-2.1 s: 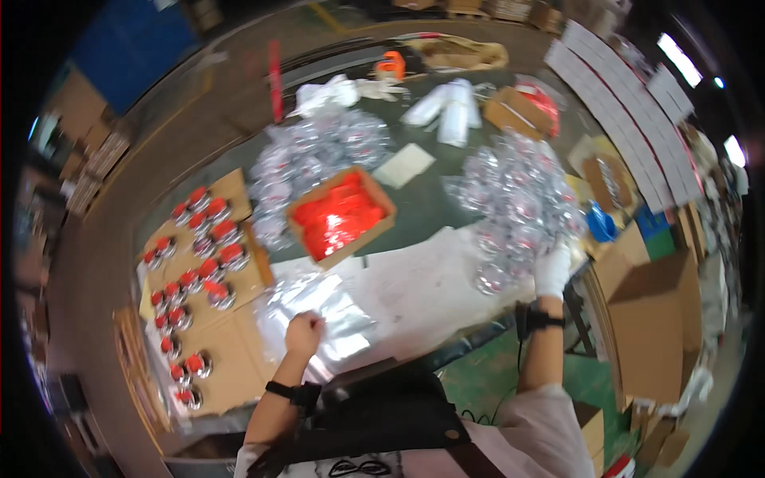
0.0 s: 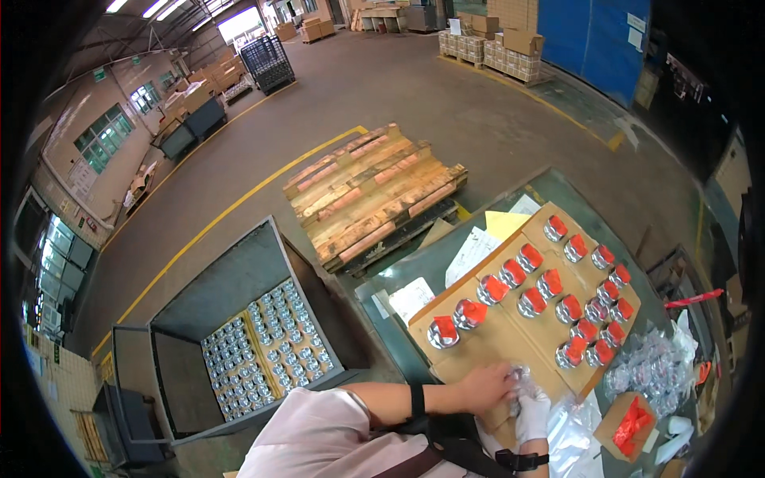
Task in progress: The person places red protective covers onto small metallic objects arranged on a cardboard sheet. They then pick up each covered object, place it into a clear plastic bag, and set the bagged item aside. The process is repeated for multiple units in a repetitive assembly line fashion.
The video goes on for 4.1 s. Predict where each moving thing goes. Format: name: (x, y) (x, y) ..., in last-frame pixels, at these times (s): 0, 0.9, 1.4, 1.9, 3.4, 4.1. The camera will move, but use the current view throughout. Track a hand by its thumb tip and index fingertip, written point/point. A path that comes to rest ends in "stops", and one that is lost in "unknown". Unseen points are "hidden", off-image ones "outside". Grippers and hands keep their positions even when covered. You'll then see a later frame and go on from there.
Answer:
silver piston with red cover: (519, 382) (600, 474) hidden hidden hidden hidden
silver piston with red cover: (570, 353) (570, 353) (570, 353) (570, 353) (507, 372) (576, 464)
clear plastic bag: (520, 385) (607, 476) hidden hidden hidden hidden
clear plastic bag: hidden hidden (552, 427) (566, 435) (509, 371) (579, 464)
left hand: (511, 395)/(511, 381) (556, 416)/(556, 408) (551, 442)/(547, 435) (566, 430)/(566, 421) (495, 385)/(493, 377) (545, 399)/(544, 396)
right hand: (515, 388)/(518, 381) outside/(606, 477) unknown

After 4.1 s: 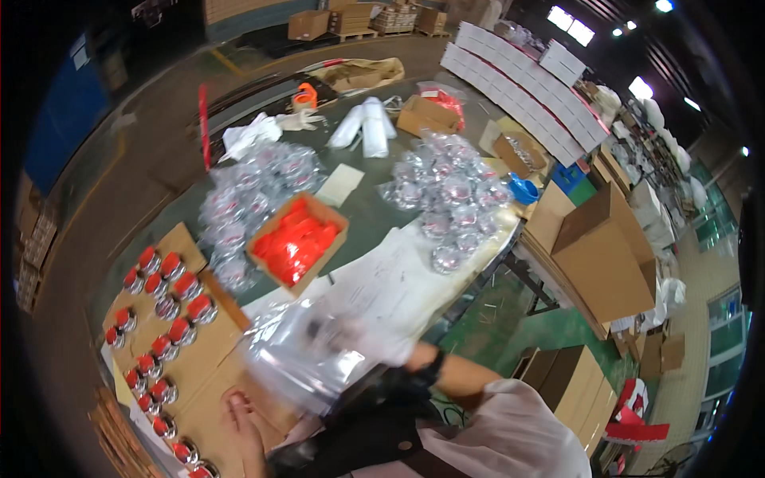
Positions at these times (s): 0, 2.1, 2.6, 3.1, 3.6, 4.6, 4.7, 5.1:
silver piston with red cover: (201, 311) (233, 414) (221, 411) (212, 417) (441, 187) hidden hidden hidden
silver piston with red cover: (203, 471) (203, 471) (203, 471) (203, 471) (203, 471) (203, 471) (203, 471) (225, 445)
clear plastic bag: hidden (216, 416) (217, 412) (214, 415) (445, 183) hidden hidden hidden
clear plastic bag: hidden hidden hidden hidden (294, 344) outside outside outside
left hand: (234, 399)/(237, 390) (224, 422)/(221, 414) (218, 424)/(217, 418) (229, 428)/(226, 425) (307, 353)/(295, 350) outside outside outside
right hand: (334, 344)/(325, 331) (243, 417)/(243, 407) (220, 421)/(216, 404) (221, 421)/(220, 420) (440, 189)/(443, 185) (203, 465)/(211, 466) (203, 474)/(209, 474) (226, 451)/(230, 444)

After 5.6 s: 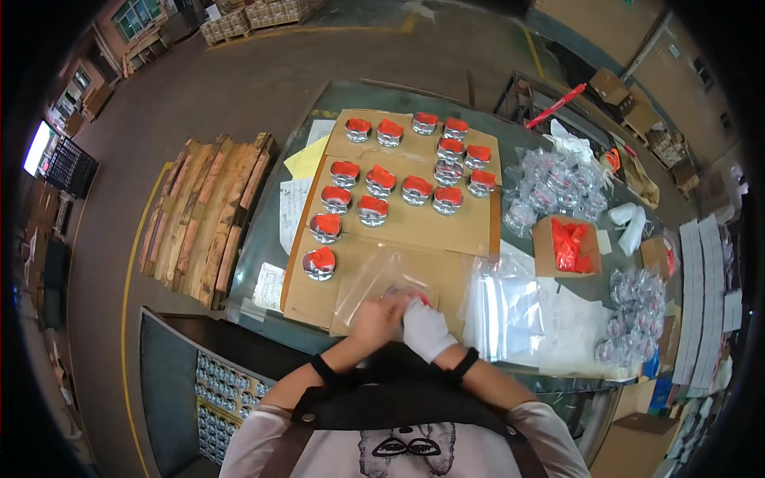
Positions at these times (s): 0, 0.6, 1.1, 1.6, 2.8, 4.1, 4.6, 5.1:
silver piston with red cover: (409, 302) (406, 287) (381, 283) (604, 317) hidden hidden hidden hidden
silver piston with red cover: (319, 263) (319, 263) (319, 263) (319, 263) (319, 263) (390, 278) (375, 274) (592, 310)
clear plastic bag: (382, 288) (407, 285) (381, 283) (602, 310) hidden hidden hidden hidden
clear plastic bag: hidden hidden hidden (504, 302) (246, 299) (396, 274) (374, 273) (585, 306)
left hand: (405, 300)/(407, 290) (394, 301)/(394, 289) (384, 304)/(379, 289) (497, 305)/(496, 301) (244, 328)/(246, 318) (401, 300)/(401, 287) (373, 299)/(367, 284) (485, 296)/(483, 292)
right hand: (398, 313)/(404, 305) (414, 294)/(413, 283) (387, 292)/(384, 288) (599, 320)/(600, 315) (325, 270)/(329, 264) (408, 289)/(406, 280) (375, 284)/(377, 283) (579, 318)/(578, 302)

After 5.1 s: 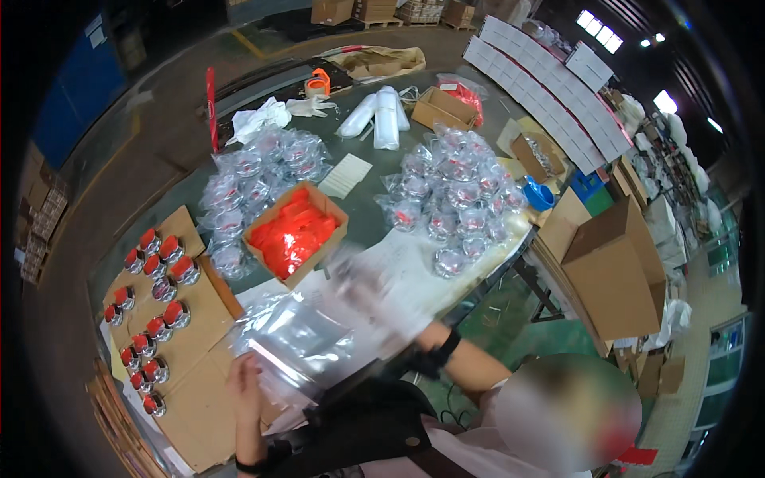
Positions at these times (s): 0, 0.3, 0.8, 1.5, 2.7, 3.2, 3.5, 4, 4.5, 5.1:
silver piston with red cover: (354, 280) (429, 192) hidden hidden hidden hidden hidden hidden hidden hidden
silver piston with red cover: (176, 314) (176, 314) (176, 314) (192, 329) (194, 426) (200, 429) (186, 431) (207, 420) (200, 416) (440, 244)
clear plastic bag: (351, 275) (428, 190) hidden hidden hidden hidden hidden hidden hidden hidden
clear plastic bag: hidden (285, 337) (279, 343) (196, 397) (208, 425) (214, 428) (198, 427) (210, 414) (203, 417) (438, 242)
small red cover: (173, 311) (173, 311) (173, 311) (189, 317) (201, 380) (206, 427) (182, 429) hidden hidden hidden
left hand: (251, 363)/(254, 357) (322, 326)/(309, 334) (276, 350)/(278, 347) (200, 403)/(200, 403) (190, 434)/(199, 427) (189, 431)/(196, 424) (196, 442)/(195, 431) (229, 430)/(217, 420) (202, 442)/(198, 434) (321, 334)/(306, 344)
right hand: (352, 296)/(343, 277) (415, 200)/(422, 198) (285, 340)/(295, 338) (199, 333)/(201, 328) (216, 376)/(216, 368) (209, 419)/(210, 416) (230, 374)/(215, 365) (216, 418)/(215, 410) (207, 417)/(207, 413) (425, 246)/(431, 247)

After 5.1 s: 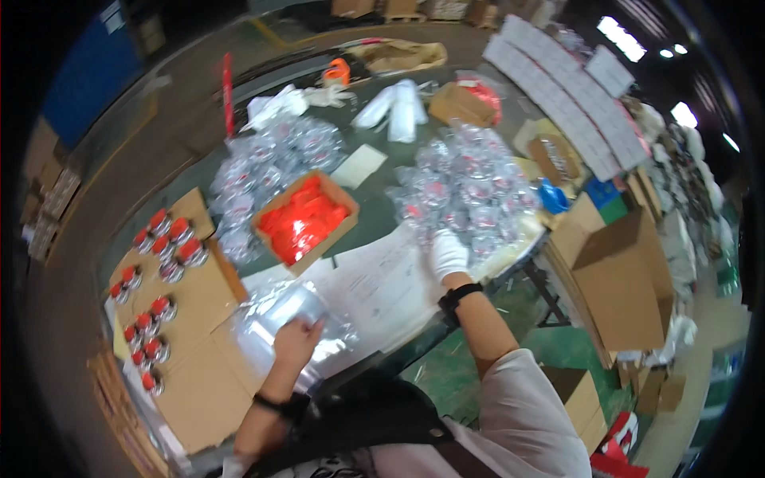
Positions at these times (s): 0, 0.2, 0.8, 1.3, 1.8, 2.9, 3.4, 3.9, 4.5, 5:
silver piston with red cover: (163, 308) (163, 308) (163, 308) (190, 314) (205, 401) (205, 391) (421, 244) hidden hidden hidden
clear plastic bag: (294, 327) (289, 327) (196, 384) (193, 397) (191, 398) (206, 390) (421, 242) hidden hidden hidden
clear plastic bag: hidden hidden hidden hidden hidden hidden (295, 323) (293, 320) (216, 362) (197, 386)
left hand: (323, 323)/(308, 334) (318, 321)/(311, 326) (188, 403)/(196, 399) (190, 400)/(185, 393) (203, 401)/(199, 392) (224, 407)/(213, 395) (301, 335)/(292, 332) (310, 329)/(300, 327) (210, 373)/(212, 362) (205, 390)/(200, 393)
right hand: (431, 239)/(438, 241) (382, 264)/(389, 254) (198, 403)/(211, 403) (189, 316)/(194, 311) (213, 405)/(211, 395) (208, 402)/(212, 397) (418, 247)/(419, 242) (337, 296)/(340, 297) (196, 355)/(207, 356) (219, 364)/(226, 347)

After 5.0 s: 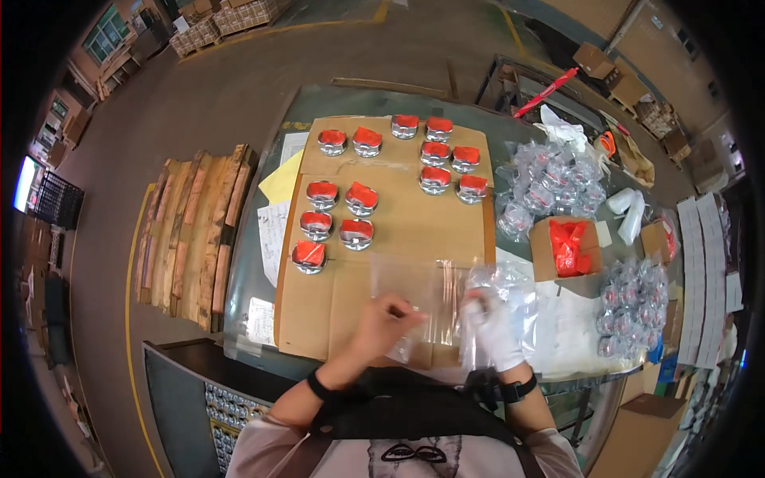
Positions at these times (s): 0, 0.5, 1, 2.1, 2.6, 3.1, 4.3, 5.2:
silver piston with red cover: (356, 233) (357, 234) hidden (360, 314) (604, 312) hidden hidden hidden
silver piston with red cover: (471, 189) (471, 189) (471, 189) (471, 189) (471, 189) (471, 189) (435, 257) (395, 298)
clear plastic bag: (409, 305) (307, 302) (353, 296) (360, 314) (603, 308) hidden hidden hidden
clear plastic bag: hidden hidden hidden hidden (494, 306) (478, 309) (395, 295) (394, 296)
left hand: (417, 315)/(406, 313) (328, 314)/(331, 306) (381, 301)/(382, 297) (369, 340)/(363, 321) (477, 321)/(471, 310) (494, 319)/(487, 317) (408, 316)/(410, 307) (396, 315)/(390, 307)
right hand: (460, 305)/(470, 294) (358, 239)/(360, 238) (395, 319)/(395, 303) (359, 322)/(363, 321) (598, 320)/(600, 316) (562, 329)/(558, 319) (437, 266)/(438, 264) (396, 300)/(391, 291)

